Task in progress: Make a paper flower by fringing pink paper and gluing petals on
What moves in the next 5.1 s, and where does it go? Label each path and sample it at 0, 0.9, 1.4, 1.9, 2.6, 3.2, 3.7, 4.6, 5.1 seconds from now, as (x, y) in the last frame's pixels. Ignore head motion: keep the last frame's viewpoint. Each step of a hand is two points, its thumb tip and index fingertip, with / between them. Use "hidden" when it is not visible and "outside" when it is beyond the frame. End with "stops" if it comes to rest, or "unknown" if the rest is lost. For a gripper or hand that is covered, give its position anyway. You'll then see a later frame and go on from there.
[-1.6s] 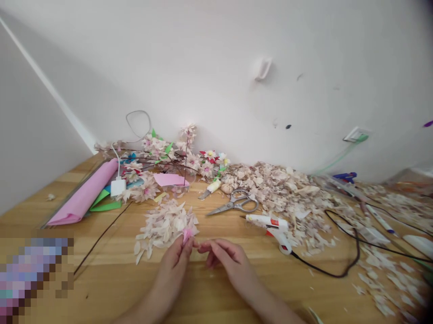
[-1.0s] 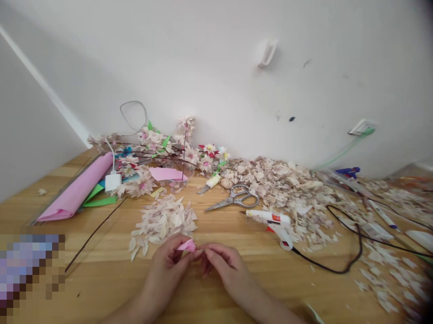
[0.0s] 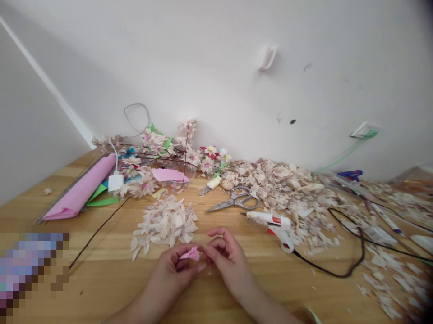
pink fringed paper flower center: (191, 255) (155, 220) (187, 240) (184, 242) (179, 260) (178, 265) (178, 267) (175, 253) (181, 256)
left hand: (208, 268)/(204, 249) (165, 223)/(175, 227) (182, 243)/(190, 232) (178, 245)/(190, 236) (176, 260)/(188, 254) (177, 258)/(188, 258) (176, 260)/(185, 262) (192, 266)/(195, 241) (189, 256)/(195, 238)
right hand: (205, 245)/(209, 238) (316, 285)/(306, 270) unknown

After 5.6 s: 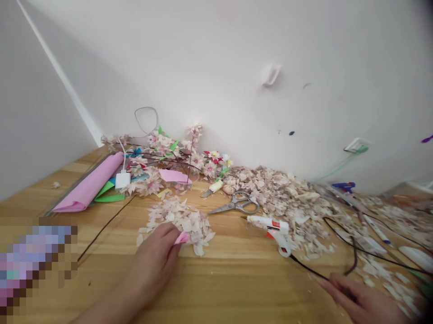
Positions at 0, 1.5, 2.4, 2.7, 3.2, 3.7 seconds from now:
pink fringed paper flower center: (182, 238) (176, 240) (159, 223) (179, 254) (172, 250) (167, 246)
left hand: (180, 238)/(183, 249) (174, 240)/(190, 231) (171, 223)/(172, 229) (181, 245)/(187, 235) (187, 238)/(190, 238) (189, 238)/(187, 238)
right hand: (317, 283)/(335, 304) (281, 221)/(292, 209) (196, 243)/(193, 233) (193, 237)/(200, 230) (192, 234)/(196, 231) (190, 238)/(197, 229)

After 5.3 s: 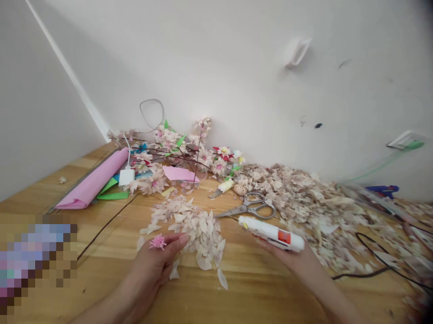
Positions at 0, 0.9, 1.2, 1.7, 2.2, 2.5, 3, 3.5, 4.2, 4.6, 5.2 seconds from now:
pink fringed paper flower center: (158, 243) (159, 243) (159, 243) (159, 244) (158, 243) (159, 244) (158, 244) (156, 241) (166, 256) (176, 256) (221, 249)
white hot glue gun: (274, 235) (240, 273) (241, 272) (241, 273) (242, 274) (241, 272) (239, 273) (258, 246) (260, 231) stops
pale dried petal: (189, 238) (191, 239) (191, 239) (191, 239) (191, 238) (191, 239) (191, 238) (189, 239) (199, 259) (198, 256) (195, 252)
left hand: (188, 234)/(186, 239) (190, 235)/(188, 242) (189, 235)/(188, 240) (190, 235)/(187, 241) (190, 234)/(188, 240) (190, 235)/(188, 241) (190, 235)/(189, 240) (188, 236)/(186, 242) (200, 256)/(198, 259) (197, 272)/(200, 279) (198, 251)/(198, 255)
right hand: (257, 241)/(257, 235) (229, 275)/(235, 281) (229, 274)/(234, 278) (230, 274)/(235, 278) (232, 275)/(235, 278) (232, 275)/(235, 279) (232, 276)/(235, 279) (245, 251)/(247, 250) (235, 246)/(235, 244) (176, 260)/(175, 261) (220, 257)/(223, 258)

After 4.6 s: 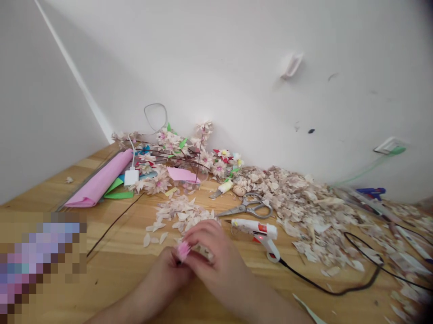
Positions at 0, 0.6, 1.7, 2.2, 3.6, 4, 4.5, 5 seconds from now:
pink fringed paper flower center: (183, 249) (224, 244) (215, 275) (215, 274) (208, 264) (203, 272) (198, 285) (199, 284)
pale dried petal: (202, 250) (200, 247) (209, 276) (208, 276) hidden (199, 267) (192, 277) (191, 278)
left hand: (202, 265)/(205, 271) (203, 246)/(202, 250) (195, 276)/(216, 274) (195, 280)/(216, 270) (188, 284)/(211, 255) (180, 239)/(182, 217) (185, 227)/(182, 215) (178, 229)/(176, 213)
right hand: (184, 252)/(184, 253) (224, 250)/(226, 252) (232, 265)/(219, 267) (232, 263)/(219, 266) (226, 260)/(214, 263) (216, 264)/(207, 267) (203, 288)/(199, 282) (253, 237)/(249, 226)

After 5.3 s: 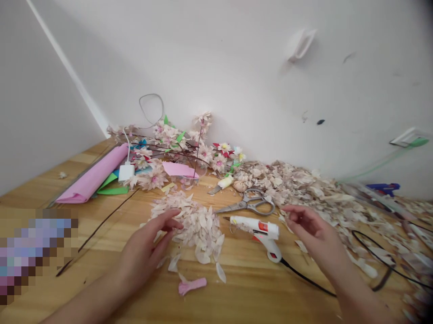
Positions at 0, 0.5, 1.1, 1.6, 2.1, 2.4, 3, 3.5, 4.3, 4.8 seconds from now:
white hot glue gun: (258, 228) (258, 228) (259, 228) (259, 224) (259, 223) (260, 223) (259, 224) (259, 224) (284, 235) (246, 269)
left hand: (172, 229)/(179, 212) (165, 230)/(170, 216) (154, 264)/(165, 267) (163, 257)/(171, 259) (162, 253)/(178, 244) (164, 243)/(174, 245) (163, 247)/(180, 244) (167, 256)/(178, 256) (187, 239)/(181, 233) (189, 233)/(178, 226)
right hand: (285, 218)/(283, 211) (267, 229)/(270, 227) (271, 254)/(257, 226) (251, 236)/(249, 233) (252, 234)/(249, 232) (252, 234)/(249, 232) (253, 234)/(250, 231) (253, 234)/(249, 229) (261, 239)/(257, 230) (236, 273)/(235, 273)

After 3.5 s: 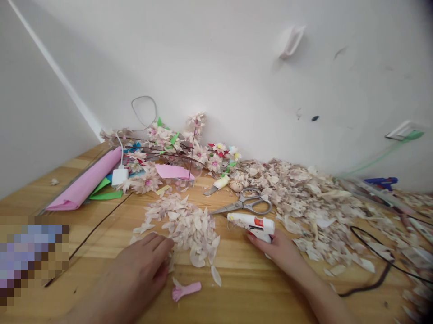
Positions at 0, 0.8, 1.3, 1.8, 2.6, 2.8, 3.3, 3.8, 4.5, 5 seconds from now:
white hot glue gun: (254, 224) (276, 236) (238, 274) (234, 273) (235, 273) (233, 274) (234, 274) (235, 274) (259, 229) (258, 226)
left hand: (160, 262)/(172, 261) (180, 243)/(174, 237) (181, 237)/(171, 230) (182, 239)/(172, 231) (184, 240)/(173, 232) (184, 238)/(173, 231) (184, 239)/(173, 231) (184, 239)/(173, 232) (181, 238)/(172, 230) (179, 241)/(172, 231)
right hand: (248, 235)/(246, 230) (256, 240)/(252, 231) (230, 276)/(228, 276) (227, 272)/(231, 279) (229, 270)/(234, 280) (228, 272)/(235, 284) (227, 270)/(236, 282) (229, 271)/(237, 283) (249, 236)/(249, 231) (266, 227)/(266, 211)

